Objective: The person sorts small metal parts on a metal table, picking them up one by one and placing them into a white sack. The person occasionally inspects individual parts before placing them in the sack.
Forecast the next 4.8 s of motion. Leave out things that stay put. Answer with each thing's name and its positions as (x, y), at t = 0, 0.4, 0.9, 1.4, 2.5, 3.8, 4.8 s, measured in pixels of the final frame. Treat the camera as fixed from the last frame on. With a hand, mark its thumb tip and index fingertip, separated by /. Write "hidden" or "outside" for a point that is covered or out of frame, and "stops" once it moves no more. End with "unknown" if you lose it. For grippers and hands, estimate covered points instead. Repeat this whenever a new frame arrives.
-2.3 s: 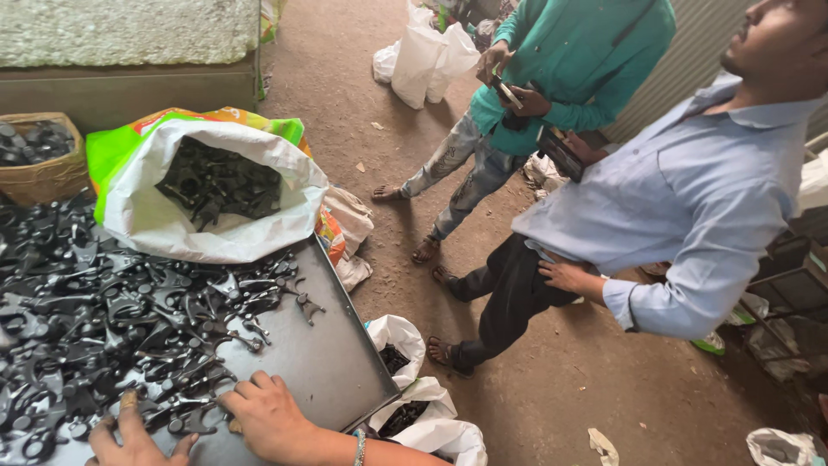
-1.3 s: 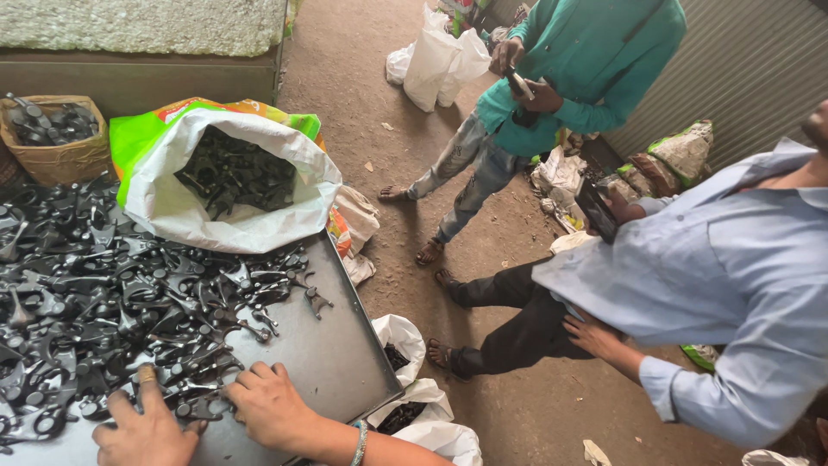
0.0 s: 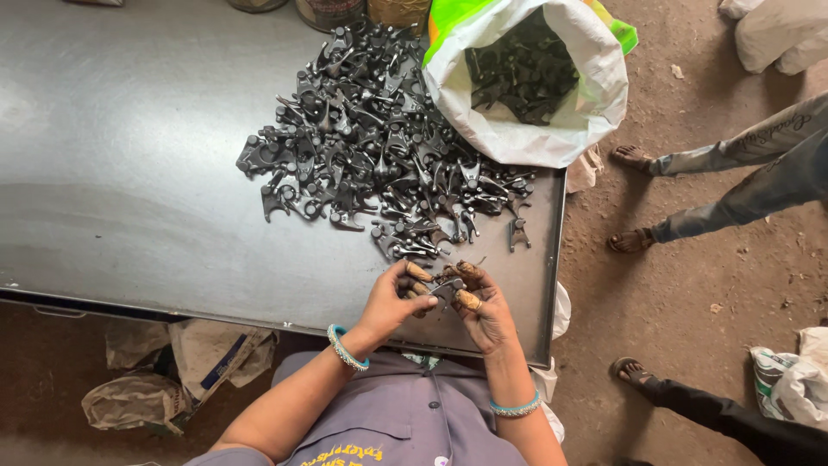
left hand: (436, 300)/(427, 279) (425, 278)/(423, 275) (431, 273)/(423, 269) (456, 184)/(460, 158) (403, 269)/(393, 219) (409, 276)/(389, 211) (425, 273)/(423, 245)
right hand: (461, 292)/(464, 263) (450, 282)/(443, 270) (442, 280)/(440, 273) (439, 265)/(453, 236) (456, 247)/(467, 209) (452, 311)/(454, 295) (477, 276)/(467, 267)

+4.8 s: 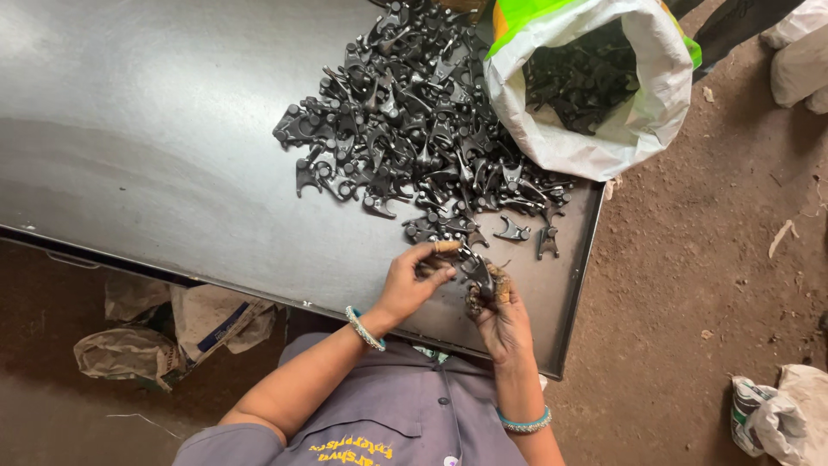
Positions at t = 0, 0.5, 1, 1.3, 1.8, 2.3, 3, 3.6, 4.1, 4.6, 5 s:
dark metal fork part: hidden hidden hidden (488, 292) (469, 293) (461, 291) hidden hidden hidden hidden hidden
dark metal fork part: (512, 230) (512, 230) (512, 230) (512, 230) (512, 230) (512, 230) (515, 252) (497, 289) (482, 319) hidden hidden
dark metal fork part: hidden hidden hidden hidden hidden hidden hidden hidden hidden (481, 269) (514, 288)
left hand: (456, 272)/(456, 243) (455, 295)/(447, 276) (438, 275)/(428, 248) (443, 276)/(434, 250) (461, 310)/(456, 274) (457, 293)/(453, 273) (432, 264)/(423, 228) (456, 286)/(447, 255) (458, 294)/(444, 265) (444, 290)/(441, 247) (451, 283)/(447, 242)
right hand: (502, 281)/(492, 270) (490, 296)/(477, 291) (476, 274)/(501, 250) (470, 295)/(487, 280) (488, 306)/(491, 279) (478, 303)/(476, 291) (500, 260)/(528, 242) (516, 292)/(504, 285) (496, 290)/(491, 289) (494, 279)/(501, 264) (510, 299)/(538, 281)

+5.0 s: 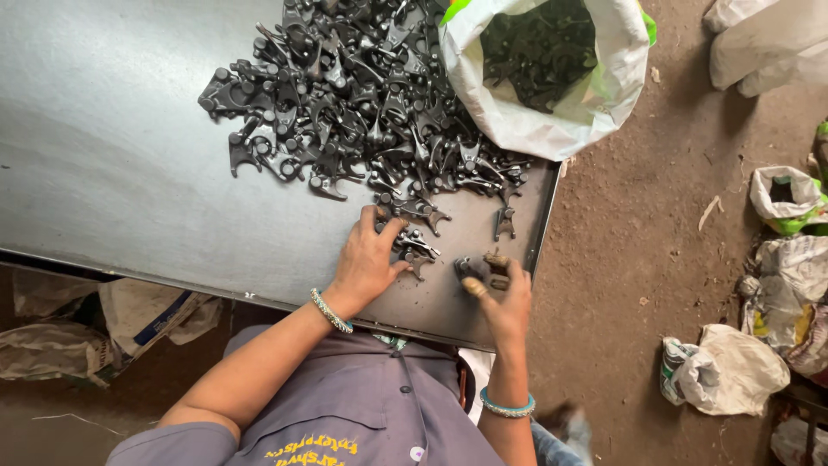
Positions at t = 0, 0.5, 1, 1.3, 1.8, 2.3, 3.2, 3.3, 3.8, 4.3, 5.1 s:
dark metal fork part: (471, 268) (448, 271) (424, 263) (423, 277) (420, 276) hidden hidden hidden hidden hidden hidden
dark metal fork part: hidden hidden hidden hidden hidden (446, 262) (439, 277) (438, 277) (431, 276) hidden hidden
left hand: (407, 265)/(402, 222) (422, 269)/(417, 249) (412, 260)/(410, 263) (412, 258)/(408, 262) (416, 266)/(406, 259) (419, 235)/(418, 207) (420, 263)/(424, 259) (418, 262)/(419, 262) (418, 261)/(416, 263) (449, 201)/(437, 180) (390, 239)/(391, 203)
right hand: (467, 279)/(494, 261) (462, 283)/(467, 255) (448, 270)/(434, 268) (448, 267)/(430, 280) (433, 277)/(444, 269) (460, 265)/(472, 256) (464, 289)/(474, 261) (460, 284)/(464, 259) (450, 275)/(440, 270) (431, 254)/(441, 231) (420, 251)/(427, 236)

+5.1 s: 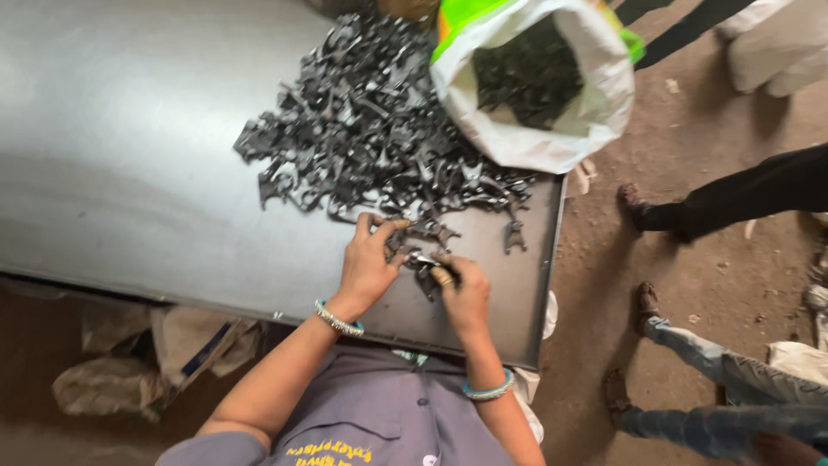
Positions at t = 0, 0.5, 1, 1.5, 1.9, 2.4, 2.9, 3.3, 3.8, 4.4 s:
dark metal fork part: (426, 261) (467, 275) (472, 282) (435, 275) (435, 273) (426, 275) (428, 277) (428, 279) (424, 279) hidden
left hand: (405, 259)/(404, 225) (402, 276)/(400, 234) (414, 284)/(410, 248) (424, 286)/(425, 267) (425, 279)/(424, 266) (422, 279)/(420, 267) (417, 273)/(418, 267) (416, 266)/(418, 263) (413, 259)/(417, 269) (401, 261)/(400, 228)
right hand: (437, 270)/(442, 256) (465, 290)/(471, 261) (462, 296)/(477, 273) (449, 292)/(462, 269) (448, 290)/(461, 268) (439, 290)/(450, 271) (437, 292)/(447, 272) (428, 301)/(442, 268) (440, 293)/(439, 279) (477, 257)/(484, 250)

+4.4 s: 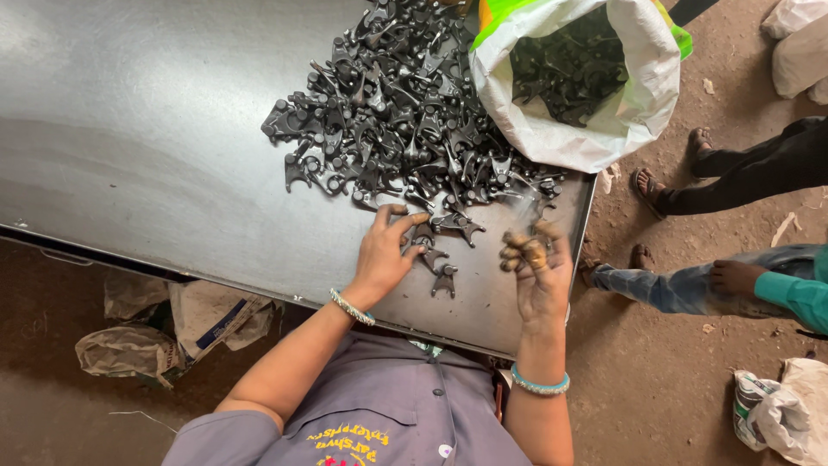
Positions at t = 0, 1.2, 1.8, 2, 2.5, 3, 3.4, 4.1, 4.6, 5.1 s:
dark metal fork part: (444, 278) (519, 196) hidden hidden hidden hidden hidden hidden hidden hidden
dark metal fork part: (463, 227) (463, 227) (461, 237) (468, 255) (461, 274) hidden hidden hidden hidden hidden
dark metal fork part: hidden hidden hidden (467, 229) (467, 229) (467, 229) (462, 227) (474, 273) (461, 284) hidden
dark metal fork part: (426, 242) (422, 252) (418, 255) (437, 261) (439, 261) (440, 261) (440, 265) (447, 258) (451, 253) (449, 239)
left hand: (423, 252)/(425, 219) (420, 267)/(413, 225) (419, 269)/(418, 235) (435, 271)/(435, 236) (445, 261)/(447, 260) (447, 274)/(426, 261) (438, 282)/(427, 239) (462, 291)/(452, 248) (437, 278)/(433, 248) (421, 244)/(417, 225)
right hand: (502, 253)/(509, 247) (501, 224)/(512, 205) (458, 254)/(474, 225) (483, 270)/(491, 243) (479, 280)/(479, 257) (494, 241)/(491, 242) (453, 234)/(464, 210) (493, 274)/(490, 248) (458, 290)/(462, 288) (436, 248)/(454, 224)

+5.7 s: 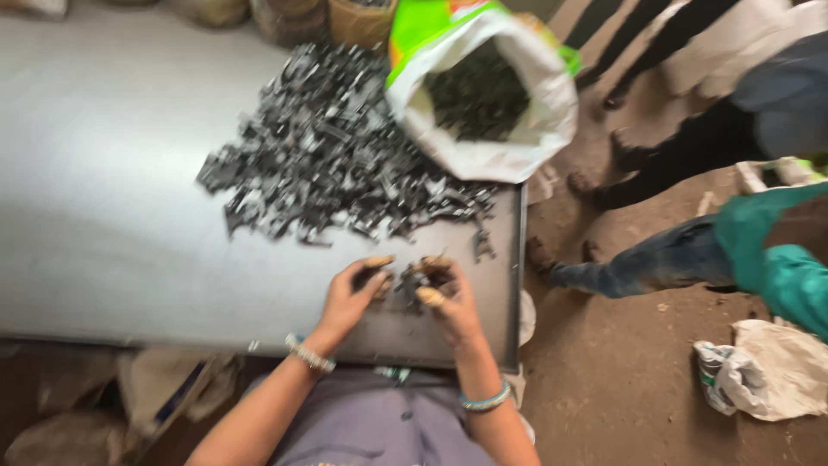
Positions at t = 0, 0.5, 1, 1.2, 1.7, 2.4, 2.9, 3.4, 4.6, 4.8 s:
bunch of dark metal fork parts: (226, 170) (226, 170) (226, 170) (226, 170) (226, 170) (228, 168) (250, 176) (271, 215) (386, 255) (384, 254)
left hand: (385, 274)/(388, 262) (401, 292)/(396, 286) (403, 288)/(399, 292) (406, 293)/(398, 279) (421, 235)/(409, 196) (305, 226)/(264, 165) (267, 222)/(251, 125) (287, 245)/(255, 164) (401, 281)/(345, 214) (395, 280)/(346, 210)
right hand: (420, 292)/(428, 263) (427, 304)/(430, 275) (425, 302)/(423, 294) (425, 301)/(429, 294) (401, 303)/(409, 277) (400, 298)/(396, 274) (404, 295)/(395, 271) (404, 296)/(395, 272) (422, 278)/(432, 251) (424, 276)/(439, 249)

